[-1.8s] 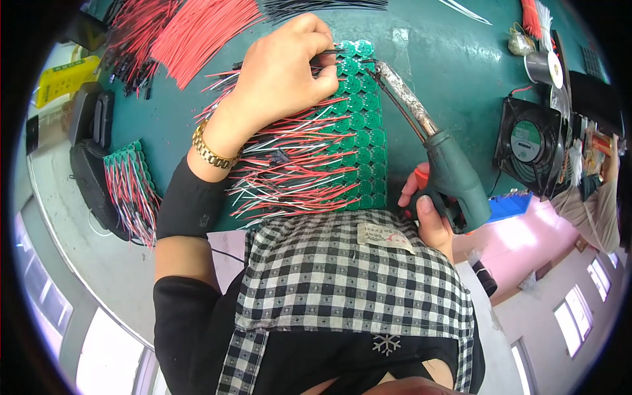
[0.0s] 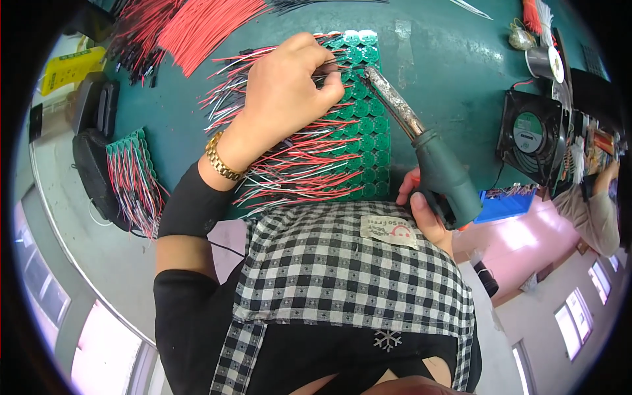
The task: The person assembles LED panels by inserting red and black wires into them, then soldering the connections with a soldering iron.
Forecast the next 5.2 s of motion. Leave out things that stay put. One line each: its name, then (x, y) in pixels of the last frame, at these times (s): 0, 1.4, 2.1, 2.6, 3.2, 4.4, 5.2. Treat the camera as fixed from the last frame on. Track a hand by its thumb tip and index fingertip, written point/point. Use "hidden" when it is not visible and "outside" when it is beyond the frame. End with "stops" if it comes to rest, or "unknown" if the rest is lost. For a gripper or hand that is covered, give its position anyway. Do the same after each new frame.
green soldering gun: (432, 150) (435, 171) (434, 177) (437, 185) (426, 176) (435, 182) (441, 189)
small bunch of black wires: (330, 69) (341, 81) (341, 80) (339, 79) (340, 83) (342, 76) hidden
left hand: (333, 74)/(328, 70) (337, 85)/(334, 79) (340, 87)/(336, 82) (343, 82)/(338, 77) (340, 88)/(336, 78) (343, 80)/(337, 73) (344, 100)/(343, 91)
right hand: (410, 195)/(408, 184) (408, 208)/(411, 183) (407, 212)/(407, 195) (413, 219)/(411, 192) (399, 211)/(400, 192) (405, 215)/(405, 190) (414, 220)/(416, 182)

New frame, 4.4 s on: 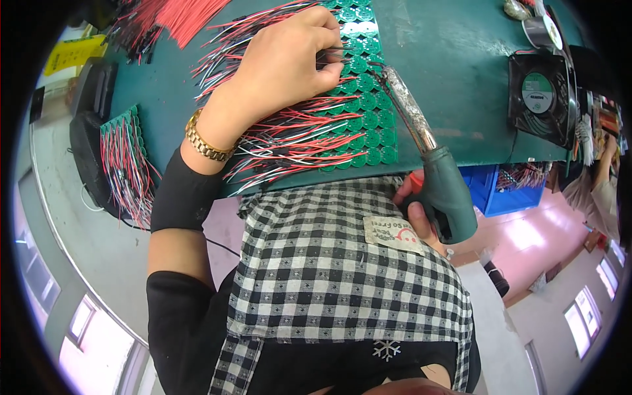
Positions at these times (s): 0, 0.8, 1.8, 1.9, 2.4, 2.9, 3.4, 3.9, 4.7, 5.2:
green soldering gun: (440, 168) (448, 176) (423, 178) (423, 179) (439, 183) (439, 186) (431, 192) (427, 193) (453, 191) (439, 198)
small bunch of black wires: (331, 55) hidden (319, 84) (318, 84) (317, 80) (313, 80) (321, 92) (323, 90) (331, 86) (332, 100)
left hand: (332, 60)/(325, 53) (332, 78)/(329, 67) (328, 86)/(320, 83) (328, 84)/(319, 81) (322, 79)/(314, 75) (325, 86)/(321, 78) (328, 93)/(320, 89) (324, 90)/(321, 86) (336, 85)/(331, 82) (332, 102)/(325, 97)
right hand: (408, 205)/(407, 178) (418, 212)/(420, 171) (395, 210)/(394, 195) (393, 210)/(393, 196) (403, 214)/(406, 182) (410, 216)/(406, 191) (404, 225)/(403, 199) (396, 222)/(397, 198) (430, 230)/(419, 195) (421, 237)/(412, 204)

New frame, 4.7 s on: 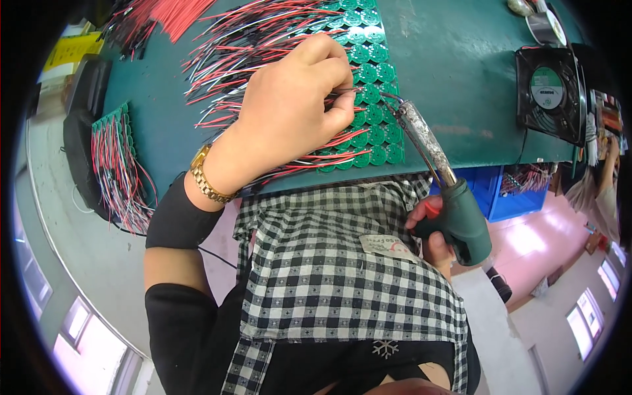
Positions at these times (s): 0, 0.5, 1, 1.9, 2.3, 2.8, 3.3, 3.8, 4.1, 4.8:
green soldering gun: (458, 199) (445, 207) (447, 210) (457, 218) (448, 217) (441, 217) (450, 217) (447, 210) (443, 209) (451, 222)
small bunch of black wires: (337, 94) (338, 108) (336, 108) hidden hidden (337, 134) (336, 130) hidden hidden hidden
left hand: (342, 93)/(337, 90) (338, 111)/(331, 105) (332, 111)/(327, 108) (342, 123)/(338, 104) (347, 129)/(350, 126) (344, 126)/(346, 127) (346, 125)/(346, 125) (341, 82)/(334, 77) outside (335, 152)/(333, 149)
right hand: (436, 239)/(424, 203) (427, 246)/(417, 213) (417, 247)/(424, 209) (431, 253)/(430, 211) (431, 253)/(422, 217) (416, 251)/(414, 222) (424, 252)/(419, 220) (419, 239)/(419, 212) (417, 239)/(416, 213) (429, 254)/(424, 218)

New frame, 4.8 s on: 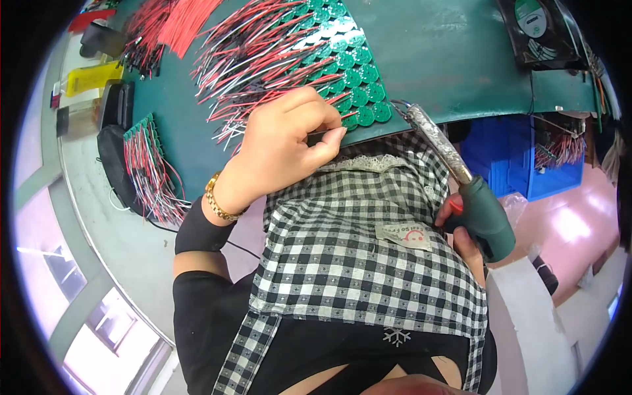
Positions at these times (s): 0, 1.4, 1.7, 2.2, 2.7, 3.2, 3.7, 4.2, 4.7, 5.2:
green soldering gun: (478, 196) (482, 198) (475, 194) (483, 192) (469, 172) (460, 159) (475, 153) (514, 188) (518, 102) (507, 104)
thick bundle of white wires: hidden hidden hidden hidden hidden hidden hidden hidden (375, 104) (433, 128)
left hand: (338, 131)/(333, 127) (334, 129)/(330, 130) (326, 140)/(316, 133) outside outside unknown
right hand: (456, 233)/(449, 195) (452, 230)/(444, 201) (450, 208)/(442, 176) (456, 221)/(457, 188) (441, 200)/(441, 176) (443, 185)/(442, 168) (457, 176)/(449, 151) (470, 186)/(483, 168) (417, 113)/(425, 95) (431, 113)/(447, 96)

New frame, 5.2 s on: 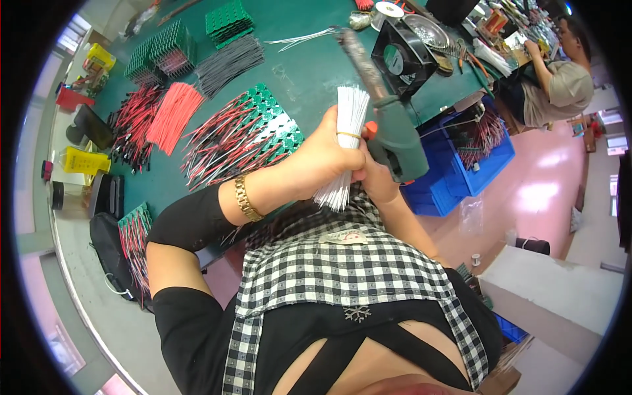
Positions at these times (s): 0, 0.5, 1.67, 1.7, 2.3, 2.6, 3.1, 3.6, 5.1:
green soldering gun: (391, 115) (515, 122) outside outside outside (501, 35) (409, 113) (346, 83) (314, 102)
thick bundle of white wires: (345, 146) (344, 156) (315, 28) (316, 29) (308, 37) stops
small bunch of white wires: hidden hidden hidden hidden (319, 18) outside (238, 107) (234, 103) (239, 109)
left hand: (366, 160)/(362, 113) (344, 184)/(353, 175) (314, 28)/(306, 30) (316, 27)/(308, 29) (312, 20)/(310, 17) (316, 2)/outside (239, 108)/(234, 104) (241, 101)/(236, 101) (244, 108)/(240, 108)
right hand: (350, 145)/(355, 131) (467, 116)/(483, 109) (466, 6)/(472, 3) outside (443, 9)/(444, 6) (486, 55)/(483, 46) (406, 153)/(394, 132) (351, 124)/(335, 107) (321, 150)/(317, 138)

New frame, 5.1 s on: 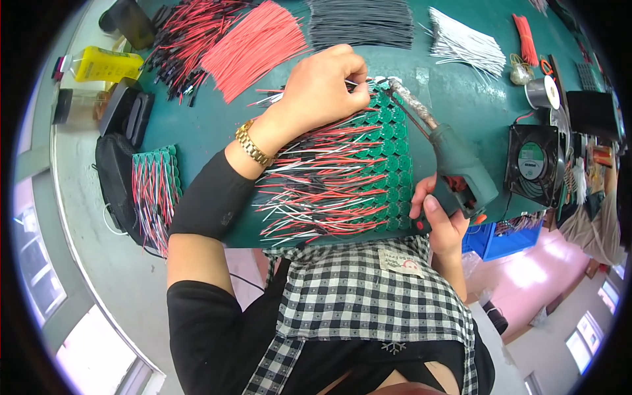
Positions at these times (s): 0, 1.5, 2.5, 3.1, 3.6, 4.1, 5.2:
green soldering gun: (446, 144) (455, 187) (474, 186) (462, 195) (455, 193) (465, 195) (459, 201)
small bunch of white wires: (355, 83) (346, 119) (348, 117) (359, 126) stops
left hand: (363, 87)/(356, 83) (354, 116)/(353, 113) (352, 114)/(349, 112) (362, 127)/(360, 123) (364, 127)/(361, 125) (362, 125)/(360, 123) (371, 126)/(367, 121)
right hand: (425, 201)/(425, 180) (430, 229)/(430, 196) (454, 232)/(448, 193) (448, 241)/(439, 206) (442, 239)/(436, 214) (446, 240)/(443, 203) (441, 246)/(435, 208)

